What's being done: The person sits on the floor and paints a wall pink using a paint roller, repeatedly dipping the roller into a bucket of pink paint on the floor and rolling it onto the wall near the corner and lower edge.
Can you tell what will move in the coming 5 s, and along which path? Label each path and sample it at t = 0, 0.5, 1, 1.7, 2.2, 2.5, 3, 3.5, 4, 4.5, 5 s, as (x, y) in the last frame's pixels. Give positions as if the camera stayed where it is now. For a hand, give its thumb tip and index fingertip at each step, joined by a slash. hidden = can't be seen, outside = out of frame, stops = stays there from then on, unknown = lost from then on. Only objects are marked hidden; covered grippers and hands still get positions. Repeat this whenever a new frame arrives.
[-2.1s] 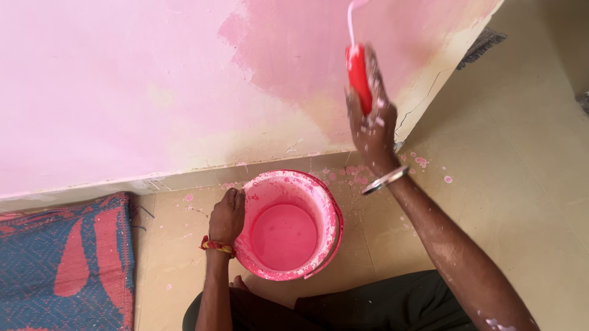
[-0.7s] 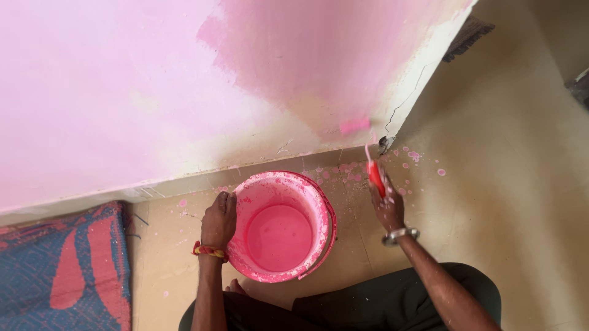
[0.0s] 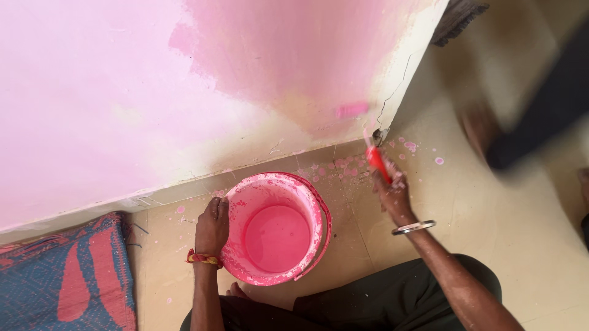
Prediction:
small paint roller with red handle: (370, 146) (364, 149) (358, 160) (327, 181) (337, 178) (301, 233) (291, 218) (330, 215) stops
left hand: (225, 196)/(226, 203) (222, 200)/(224, 208) (222, 198)/(224, 205) (224, 198)/(225, 203) (229, 196)/(228, 201) (231, 189)/(231, 194) (236, 188)/(236, 195) (230, 192)/(229, 199) (227, 197)/(228, 205) stops
right hand: (370, 170)/(378, 150) (369, 177)/(375, 155) (361, 180)/(366, 158) (332, 193)/(332, 177) (355, 204)/(353, 178) (320, 233)/(305, 219) (308, 220)/(294, 205) (358, 232)/(355, 210) (357, 235)/(353, 212) stops

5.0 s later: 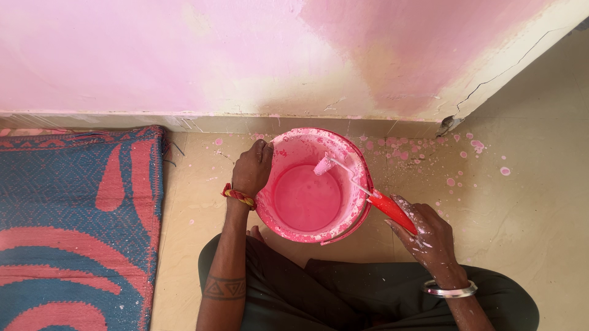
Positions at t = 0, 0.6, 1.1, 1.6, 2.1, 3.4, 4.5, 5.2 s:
small paint roller with red handle: (371, 194) (371, 194) (374, 196) (370, 196) (368, 199) (364, 202) (361, 204) (358, 204)
pink paint bucket: (312, 186) (312, 185) (312, 185) (311, 187) (308, 188) (306, 189) (302, 189) (300, 189)
right hand: (390, 222)/(397, 196) (390, 221)/(398, 196) (394, 222)/(403, 199) (391, 225)/(400, 202) (387, 225)/(396, 202) (385, 224)/(391, 203) (382, 226)/(390, 206) (379, 226)/(387, 207)

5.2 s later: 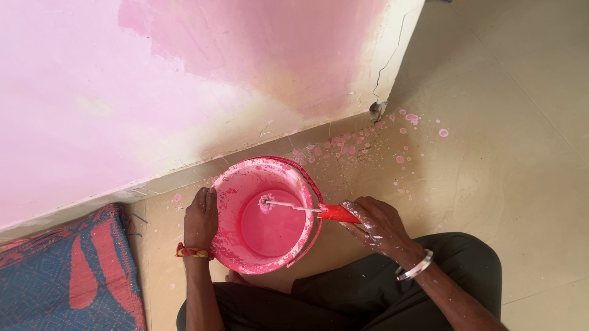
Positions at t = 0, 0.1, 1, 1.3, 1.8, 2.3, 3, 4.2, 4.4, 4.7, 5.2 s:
small paint roller with red handle: (318, 211) (319, 210) (357, 162) (391, 125) (428, 78) outside (411, 70) outside (436, 29) (392, 125) (447, 13)
pink paint bucket: (264, 215) (264, 215) (268, 213) (273, 210) stops
left hand: (210, 189)/(214, 198) (210, 189)/(213, 197) (214, 187)/(217, 193) (220, 183)/(221, 190) (222, 183)/(222, 189) (223, 183)/(223, 185) (220, 183)/(221, 188) (222, 185)/(222, 187) (219, 184)/(222, 188) (223, 186)/(223, 185) (219, 186)/(221, 191)
right hand: (345, 224)/(345, 204) (346, 224)/(345, 203) (373, 186)/(369, 184) (396, 143)/(388, 146) (430, 94)/(422, 100) (464, 17)/(453, 28) (410, 92)/(401, 101) (451, 20)/(437, 26) (432, 58)/(425, 66) (389, 133)/(387, 137) (445, 40)/(430, 49)

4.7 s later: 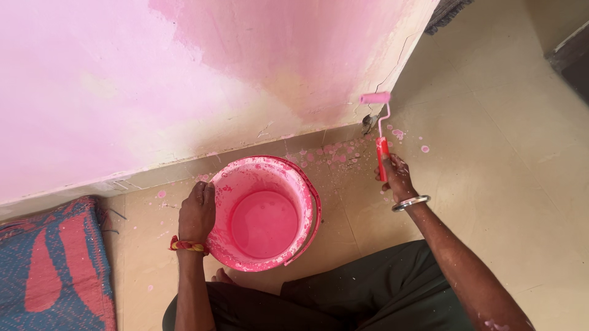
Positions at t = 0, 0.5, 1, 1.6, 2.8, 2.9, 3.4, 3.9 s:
small paint roller with red handle: (381, 138) (441, 42) (381, 144) (408, 100) (393, 126) (387, 138) (386, 134) (382, 117)
left hand: (215, 184)/(214, 183) (210, 183)/(210, 189) (210, 182)/(212, 189) (207, 184)/(209, 191) (203, 186)/(205, 193) (203, 187)/(205, 196) (203, 187)/(205, 195) (207, 184)/(208, 192)
right hand: (379, 145)/(375, 149) (439, 66)/(423, 72) (382, 152)/(379, 160) (403, 116)/(397, 124) (389, 137)/(385, 138) (384, 148)/(385, 157) (382, 146)/(383, 151) (379, 130)/(376, 137)

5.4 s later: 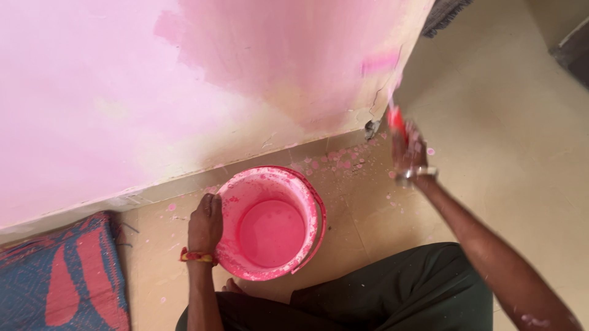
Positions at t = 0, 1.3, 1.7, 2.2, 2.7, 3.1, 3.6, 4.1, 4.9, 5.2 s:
small paint roller with red handle: (393, 106) (378, 152) (393, 130) (384, 146) (354, 153) (352, 151) (354, 158) (358, 159) (366, 153) (371, 149)
pink paint bucket: (268, 222) (267, 224) (267, 225) (265, 225) (262, 225) (261, 225) (258, 226) (255, 229) stops
left hand: (218, 191)/(219, 196) (215, 194)/(217, 199) (214, 195)/(216, 201) (213, 196)/(215, 202) (211, 196)/(211, 201) (214, 200)/(215, 193) (206, 199)/(208, 205) (206, 199)/(207, 207) stops
right hand: (393, 120)/(396, 115) (376, 161)/(382, 172) (391, 145)/(394, 146) (386, 161)/(390, 148) (359, 168)/(365, 159) (354, 167)/(360, 158) (355, 171)/(362, 163) (358, 169)/(366, 163) (367, 162)/(373, 159) (372, 162)/(378, 156)

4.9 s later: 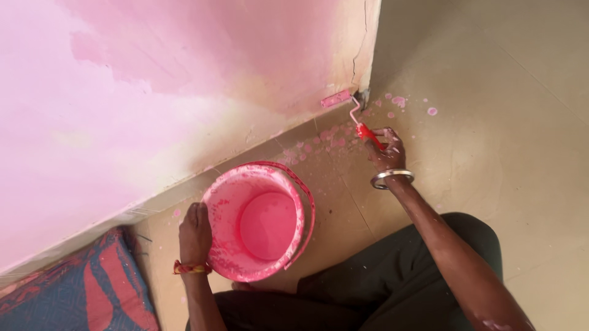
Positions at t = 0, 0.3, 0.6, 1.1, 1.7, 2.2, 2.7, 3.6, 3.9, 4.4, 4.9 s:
small paint roller with red handle: (359, 125) (363, 120) (366, 113) (364, 123) (368, 110) (367, 121) (369, 125) (394, 67) (368, 112) (379, 106) (392, 101)
left hand: (201, 205)/(206, 211) (201, 205)/(206, 211) (201, 204)/(206, 209) (201, 204)/(205, 207) (201, 205)/(205, 210) (202, 205)/(207, 208) (202, 204)/(206, 206) (202, 206)/(207, 211) (208, 204)/(208, 199) (201, 204)/(206, 207) (201, 205)/(206, 209)
right hand: (360, 135)/(368, 130) (366, 134)/(372, 126) (369, 128)/(377, 123) (367, 131)/(375, 131) (373, 129)/(379, 125) (372, 134)/(378, 131) (369, 130)/(375, 130) (396, 82)/(392, 81) (371, 115)/(368, 119) (380, 101)/(379, 109) (396, 109)/(390, 117)

